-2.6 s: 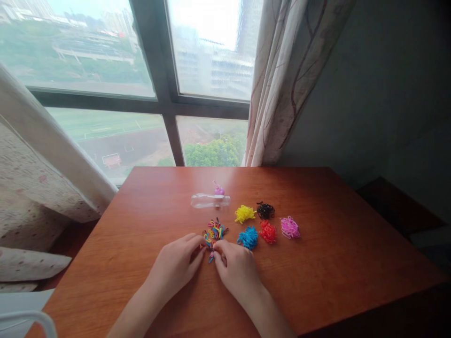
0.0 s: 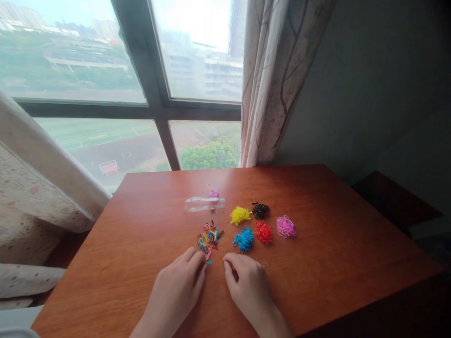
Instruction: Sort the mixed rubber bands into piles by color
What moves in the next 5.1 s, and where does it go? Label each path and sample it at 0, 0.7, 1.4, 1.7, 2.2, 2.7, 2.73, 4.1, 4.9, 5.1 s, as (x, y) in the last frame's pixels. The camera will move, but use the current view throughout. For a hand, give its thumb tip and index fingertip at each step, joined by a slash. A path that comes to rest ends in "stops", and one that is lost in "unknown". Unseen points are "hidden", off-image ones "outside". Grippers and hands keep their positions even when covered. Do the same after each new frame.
blue rubber band: (209, 263) (237, 238) hidden hidden hidden hidden hidden hidden hidden hidden
blue rubber band: hidden hidden hidden hidden hidden hidden hidden (209, 255) (244, 240) (243, 240)
left hand: (203, 266)/(203, 272) (229, 241)/(229, 247) (224, 232)/(224, 236) (196, 239)/(198, 237) (195, 247)/(199, 250) (198, 248)/(201, 251) (198, 248)/(200, 251) (194, 248)/(195, 253) stops
right hand: (231, 263)/(223, 268) (232, 266)/(227, 273) (231, 265)/(223, 270) (228, 262)/(221, 258) (217, 251)/(214, 243) (221, 255)/(214, 258) (221, 256)/(214, 258) (218, 258)/(213, 262) (251, 241)/(248, 245) (248, 243)/(245, 247)

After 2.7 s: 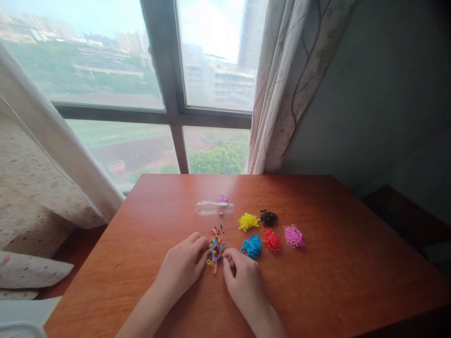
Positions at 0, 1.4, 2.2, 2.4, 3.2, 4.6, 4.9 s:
blue rubber band: hidden (217, 259) (252, 246) (251, 246) hidden hidden hidden
yellow rubber band: (211, 264) (211, 264) (211, 264) (211, 264) (211, 263) (251, 216) (251, 216)
left hand: (206, 250)/(209, 254) (203, 250)/(204, 256) (204, 251)/(204, 255) (203, 251)/(205, 254) (202, 261)/(207, 266) (244, 224)/(245, 225) (243, 223)/(243, 224)
right hand: (229, 260)/(222, 262) (226, 262)/(221, 266) (259, 247)/(256, 251) (256, 249)/(253, 253) (231, 268)/(228, 278) stops

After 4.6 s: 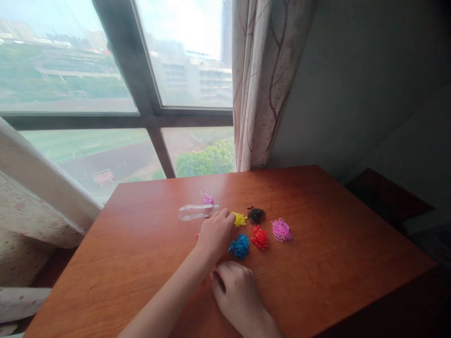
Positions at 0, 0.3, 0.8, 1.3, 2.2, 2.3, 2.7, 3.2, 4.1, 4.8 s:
black rubber band: hidden hidden hidden hidden hidden hidden hidden hidden (211, 266) (263, 212)
left hand: (231, 225)/(232, 226) (230, 224)/(231, 226) (219, 224)/(220, 226) (189, 255)/(192, 258) (193, 255)/(199, 254) (192, 257)/(196, 259) (189, 254)/(191, 259) (187, 252)/(189, 257) (200, 270)/(206, 276) (191, 259)/(198, 261)
right hand: (219, 275)/(215, 283) (220, 275)/(214, 283) (220, 276)/(214, 282) (219, 275)/(215, 282) (220, 275)/(214, 283) (219, 275)/(214, 283) (220, 275)/(214, 283) (220, 275)/(214, 283) (219, 271)/(211, 270) (270, 212)/(269, 212)

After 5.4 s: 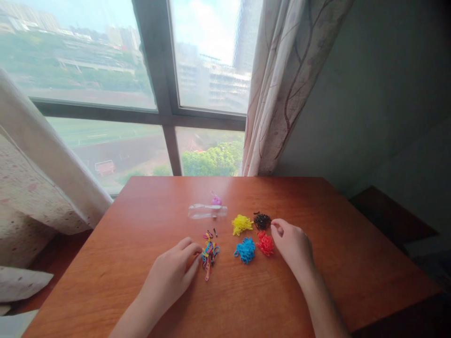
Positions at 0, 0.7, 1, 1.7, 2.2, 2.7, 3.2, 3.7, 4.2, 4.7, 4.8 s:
red rubber band: hidden (209, 266) (211, 266) (270, 246) (269, 248) hidden hidden hidden hidden hidden hidden
left hand: (199, 256)/(203, 259) (199, 262)/(201, 267) (198, 264)/(200, 271) (199, 262)/(201, 270) (199, 262)/(201, 270) (198, 266)/(201, 271) (202, 265)/(206, 266) (202, 278)/(202, 286) stops
right hand: (274, 227)/(271, 226) (215, 275)/(210, 276) (219, 271)/(214, 277) (276, 250)/(274, 254) (276, 248)/(273, 252) (254, 261)/(250, 267) (233, 272)/(228, 279) stops

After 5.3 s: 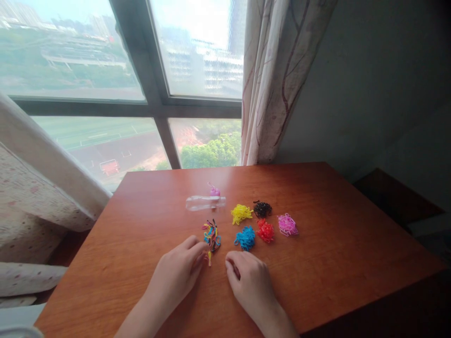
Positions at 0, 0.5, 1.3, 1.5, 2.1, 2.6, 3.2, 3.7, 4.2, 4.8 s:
yellow rubber band: (209, 255) (211, 258) (210, 252) (214, 237) (240, 210) hidden hidden hidden hidden hidden
pink rubber band: (209, 262) (209, 262) (209, 262) (209, 262) (209, 262) (214, 257) (231, 252) (292, 220) hidden hidden
left hand: (201, 256)/(209, 258) (202, 257)/(207, 264) (203, 254)/(206, 257) (207, 243)/(209, 247) (235, 214)/(236, 217) (207, 234)/(209, 235) (199, 243)/(201, 247) (200, 245)/(203, 247) (198, 245)/(202, 248) (198, 248)/(205, 250)
right hand: (233, 262)/(228, 269) (233, 263)/(228, 270) (233, 262)/(229, 270) (233, 263)/(229, 270) (233, 264)/(227, 268) (225, 261)/(218, 262) (239, 254)/(235, 258) (297, 221)/(297, 223) (290, 221)/(289, 221) (227, 258)/(223, 263)

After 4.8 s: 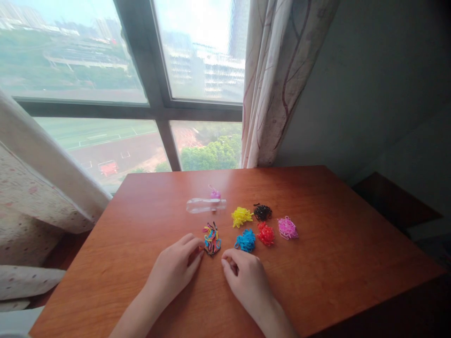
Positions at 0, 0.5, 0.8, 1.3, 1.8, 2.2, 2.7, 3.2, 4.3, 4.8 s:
black rubber band: hidden hidden (216, 259) (217, 262) (274, 207) (268, 213) hidden hidden hidden hidden
blue rubber band: hidden hidden hidden hidden hidden hidden hidden hidden (216, 247) (228, 241)
left hand: (199, 251)/(206, 253) (200, 253)/(207, 254) (203, 257)/(210, 260) (207, 259)/(214, 263) (208, 259)/(214, 263) (208, 259)/(214, 264) (201, 249)/(207, 249) (203, 244)/(205, 245) (211, 250)/(211, 256) (220, 242)/(221, 246)
right hand: (228, 261)/(224, 266) (229, 261)/(225, 268) (228, 262)/(224, 267) (226, 264)/(222, 269) (280, 209)/(278, 212) (275, 215)/(272, 216) (253, 237)/(249, 239) (236, 262)/(231, 268) (222, 258)/(218, 256) (231, 264)/(227, 270)

